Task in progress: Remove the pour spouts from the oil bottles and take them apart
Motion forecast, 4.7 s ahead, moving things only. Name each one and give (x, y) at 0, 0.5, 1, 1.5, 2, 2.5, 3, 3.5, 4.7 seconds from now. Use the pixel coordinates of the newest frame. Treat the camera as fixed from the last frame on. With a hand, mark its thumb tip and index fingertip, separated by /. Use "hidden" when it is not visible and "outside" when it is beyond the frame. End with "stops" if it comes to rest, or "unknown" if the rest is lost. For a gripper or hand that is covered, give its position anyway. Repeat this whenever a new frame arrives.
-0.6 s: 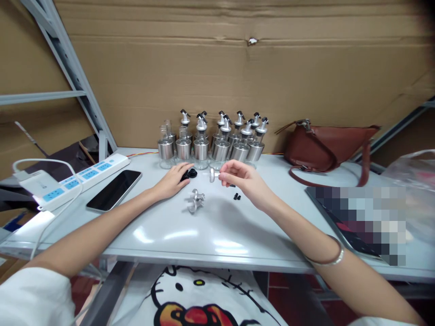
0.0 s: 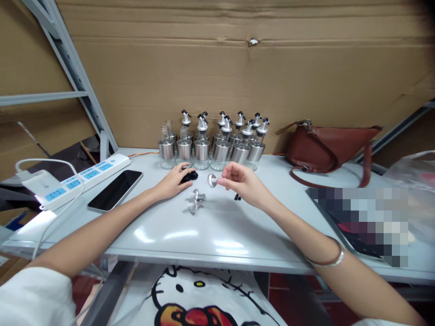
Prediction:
silver pour spout body: (213, 181) (204, 190) (200, 192) (200, 192) (199, 193) (200, 193) (199, 195) (199, 195) (196, 188)
left hand: (192, 182)/(196, 171) (189, 182)/(195, 167) (194, 190)/(205, 173) (201, 223)/(212, 179) (202, 220)/(212, 181) (201, 212)/(214, 180) (203, 212)/(215, 181) (206, 220)/(216, 183) (194, 163)/(195, 146)
right hand: (216, 180)/(225, 181) (212, 198)/(209, 199) (210, 201)/(202, 201) (211, 203)/(204, 200) (210, 204)/(203, 200) (212, 204)/(204, 198) (213, 205)/(202, 194) (212, 206)/(205, 201) (221, 178)/(215, 175)

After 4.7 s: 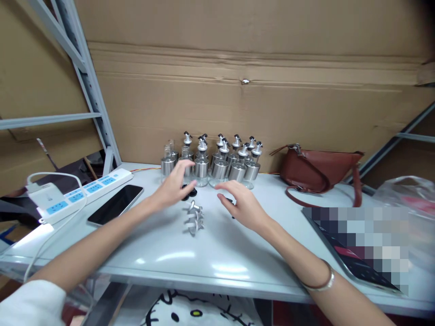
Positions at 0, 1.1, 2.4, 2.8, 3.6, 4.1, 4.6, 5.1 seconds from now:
glass oil bottle with steel sleeve: (201, 168) (224, 215) (231, 241) (231, 243) (232, 227) (201, 164) (202, 170) (202, 170)
silver pour spout body: (202, 146) (231, 175) (241, 201) (247, 199) (256, 167) (258, 166) (251, 169) (239, 172)
black spout flip lever: (202, 138) (234, 163) (246, 188) (253, 185) (265, 165) (267, 165) (261, 165) (247, 168)
black rubber stopper: hidden hidden hidden (243, 211) (253, 177) (253, 172) (246, 176) (234, 179)
left hand: (195, 180)/(195, 165) (240, 191)/(230, 174) (243, 270)/(242, 212) (244, 272)/(244, 220) (249, 243)/(240, 207) (211, 166)/(205, 155) (209, 171)/(204, 161) (202, 169)/(200, 150)
right hand: (219, 195)/(214, 192) (237, 203)/(222, 175) (248, 211)/(228, 204) (262, 205)/(231, 201) (268, 165)/(246, 170) (263, 163)/(251, 164) (257, 168)/(245, 164) (244, 172)/(235, 169)

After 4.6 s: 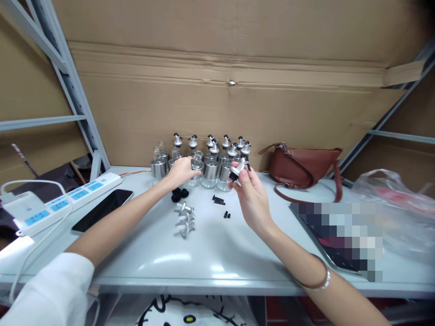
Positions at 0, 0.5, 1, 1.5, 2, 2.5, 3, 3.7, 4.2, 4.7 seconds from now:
silver pour spout body: (237, 169) (227, 173) (205, 194) (201, 206) (198, 220) (204, 232) (191, 218) (185, 204) stops
black spout flip lever: (247, 165) (234, 169) (208, 187) (206, 200) (204, 217) (210, 224) (224, 184) (227, 196) (228, 196) (223, 197)
small black nozzle cap: hidden hidden hidden hidden hidden hidden (199, 215) (191, 195) (192, 196) (193, 198)
black rubber stopper: (233, 177) (222, 180) (202, 202) (195, 215) hidden hidden hidden hidden hidden hidden
left hand: (200, 172)/(195, 162) (193, 171)/(190, 152) (207, 217)/(202, 193) (201, 215)/(198, 206) (214, 234)/(195, 223) (220, 244)/(200, 239) (197, 220)/(198, 213) (193, 210)/(190, 201) (192, 212)/(189, 203) (193, 212)/(186, 209)
right hand: (243, 169)/(232, 165) (231, 173)/(223, 170) (207, 196)/(210, 189) (204, 207)/(201, 194) (198, 227)/(204, 209) (207, 237)/(206, 215) (228, 177)/(223, 184) (231, 195)/(229, 197) (238, 196)/(229, 199) unknown

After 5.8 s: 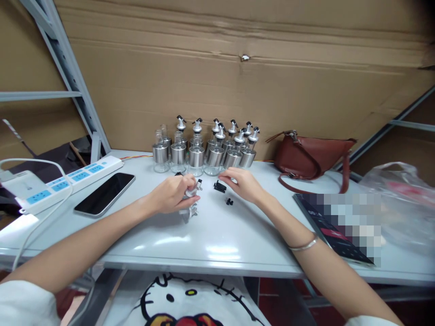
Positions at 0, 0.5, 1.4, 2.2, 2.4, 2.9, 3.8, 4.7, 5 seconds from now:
silver pour spout body: (193, 188) (196, 200) (201, 195) (194, 193) (195, 193) (196, 194) stops
small black nozzle cap: (200, 181) (206, 194) (211, 197) (213, 202) (213, 202) (216, 231) (228, 192) (226, 204) (224, 208)
left hand: (198, 196)/(191, 193) (195, 204)/(194, 202) (203, 199)/(205, 196) (197, 192)/(198, 189) (197, 192)/(198, 190) stops
right hand: (221, 179)/(218, 181) (211, 192)/(204, 192) (211, 197)/(213, 206) (217, 178)/(215, 183) (213, 189)/(212, 193) (220, 235)/(217, 236) (241, 199)/(230, 194) (231, 208)/(224, 206) (232, 214)/(223, 209)

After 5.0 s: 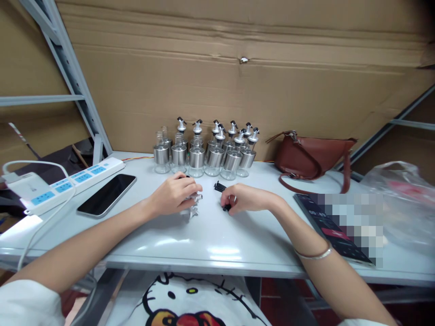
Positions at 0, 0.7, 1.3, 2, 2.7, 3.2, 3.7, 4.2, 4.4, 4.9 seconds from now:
silver pour spout body: (196, 197) (197, 196) (197, 196) (196, 199) (203, 187) (205, 193) (201, 198) (204, 188) stops
left hand: (197, 195)/(199, 194) (197, 194)/(199, 193) (197, 195)/(199, 193) (204, 204)/(202, 193) (204, 204)/(201, 186) (200, 198)/(202, 192) (196, 198)/(198, 194) (196, 186)/(196, 189) (196, 186)/(197, 186) (196, 190)/(195, 187)
right hand: (232, 214)/(223, 210) (233, 213)/(223, 212) (236, 214)/(223, 206) (226, 212)/(222, 208) (208, 192)/(211, 200) (207, 192)/(214, 209) (202, 200)/(211, 211) (207, 193)/(210, 191) (205, 195)/(211, 192) (209, 180)/(220, 208)

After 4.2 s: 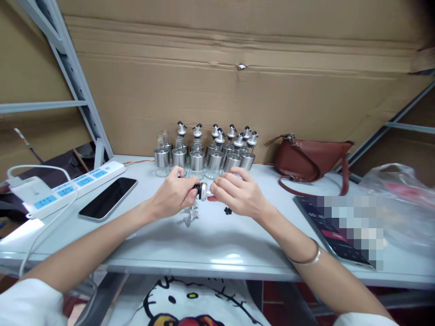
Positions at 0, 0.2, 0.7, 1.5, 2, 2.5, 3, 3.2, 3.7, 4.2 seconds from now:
silver pour spout body: (204, 191) (203, 191) (204, 191) (212, 174) (204, 204) (197, 211) (196, 209) (194, 209) (191, 209) (196, 213)
black rubber stopper: (198, 190) (195, 190) (196, 190) (170, 183) stops
left hand: (197, 189)/(196, 192) (196, 190)/(197, 190) (197, 194)/(196, 190) (169, 182)/(171, 182) (168, 180)/(172, 181) (170, 178)/(172, 180) (198, 235)/(205, 201) (198, 229)/(203, 202) (198, 225)/(194, 206) (180, 122)/(181, 111)
right hand: (208, 196)/(211, 194) (206, 198)/(211, 195) (209, 183)/(220, 211) (218, 179)/(216, 180) (210, 213)/(209, 211) (203, 224)/(200, 216) (203, 226)/(198, 217) (203, 226)/(197, 217) (204, 227)/(196, 219) (204, 216)/(200, 213)

